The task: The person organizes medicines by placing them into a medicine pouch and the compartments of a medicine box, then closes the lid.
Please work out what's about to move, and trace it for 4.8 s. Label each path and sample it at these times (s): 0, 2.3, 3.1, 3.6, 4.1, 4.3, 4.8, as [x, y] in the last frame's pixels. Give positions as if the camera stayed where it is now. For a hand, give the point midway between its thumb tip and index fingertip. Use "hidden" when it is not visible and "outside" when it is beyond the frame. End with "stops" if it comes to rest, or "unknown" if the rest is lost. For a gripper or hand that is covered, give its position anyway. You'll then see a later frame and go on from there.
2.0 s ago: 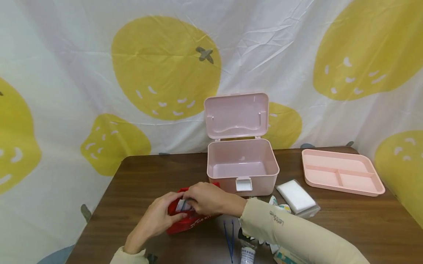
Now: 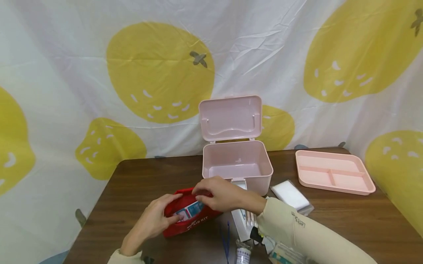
small wrapped bandage roll: [243, 256] [243, 256] [242, 258] [241, 258] [232, 246] [228, 236] [221, 214]
right hand: [198, 193] [236, 238] [241, 248] [242, 247] [235, 232] [233, 222] [228, 205]

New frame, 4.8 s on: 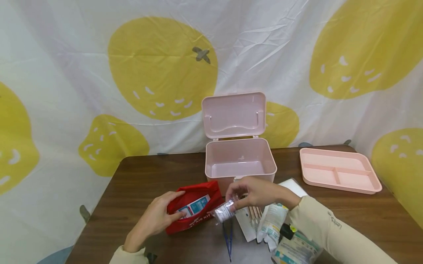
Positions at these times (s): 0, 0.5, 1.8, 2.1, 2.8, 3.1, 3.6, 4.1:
red first aid pouch: [196, 213] [196, 213] [192, 216] stops
small wrapped bandage roll: [224, 212] [213, 201] [193, 201] [191, 205] [191, 208] [190, 209] [191, 213] [192, 212]
right hand: [231, 203] [220, 194] [198, 195] [197, 198] [200, 202] [202, 201] [203, 205] [200, 202]

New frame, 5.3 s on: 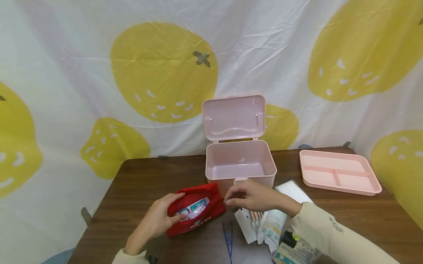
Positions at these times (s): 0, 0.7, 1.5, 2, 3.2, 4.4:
blue plastic tweezers: [229, 243] [229, 243] [229, 243] [228, 242] [219, 238] [206, 210]
right hand: [228, 201] [231, 212] [225, 224] [225, 221] [228, 223] [223, 197]

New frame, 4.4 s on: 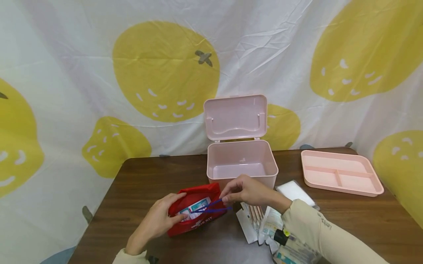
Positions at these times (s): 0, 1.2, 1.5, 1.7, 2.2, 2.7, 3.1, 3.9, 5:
blue plastic tweezers: [208, 209] [196, 203] [194, 206] [194, 207] [192, 210] [192, 212] [192, 212] [189, 212] [189, 212]
right hand: [224, 197] [208, 194] [206, 195] [204, 196] [200, 201] [200, 204] [200, 203] [203, 199] [235, 205]

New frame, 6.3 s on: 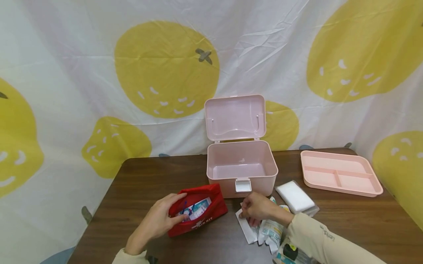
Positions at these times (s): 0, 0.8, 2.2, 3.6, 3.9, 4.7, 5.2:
red first aid pouch: [197, 215] [198, 215] [196, 216] [196, 220] [196, 221] [187, 225] [185, 226]
flat white sachets: [248, 228] [241, 228] [228, 203] [196, 196] [192, 202] [190, 216] [188, 219]
right hand: [243, 213] [240, 210] [231, 188] [197, 186] [192, 194] [192, 210] [192, 214]

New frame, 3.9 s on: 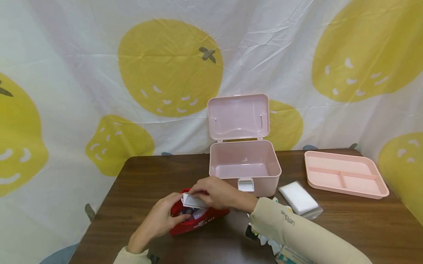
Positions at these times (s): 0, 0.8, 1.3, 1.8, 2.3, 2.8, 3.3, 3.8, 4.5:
red first aid pouch: [198, 220] [189, 224] [187, 225] [187, 225] [196, 221] [200, 217] stops
flat white sachets: [194, 201] [192, 215] [190, 218] [191, 215] [196, 212] stops
right hand: [195, 193] [194, 209] [194, 213] [192, 209] [203, 200] [221, 200] [236, 201] [247, 202] [253, 203]

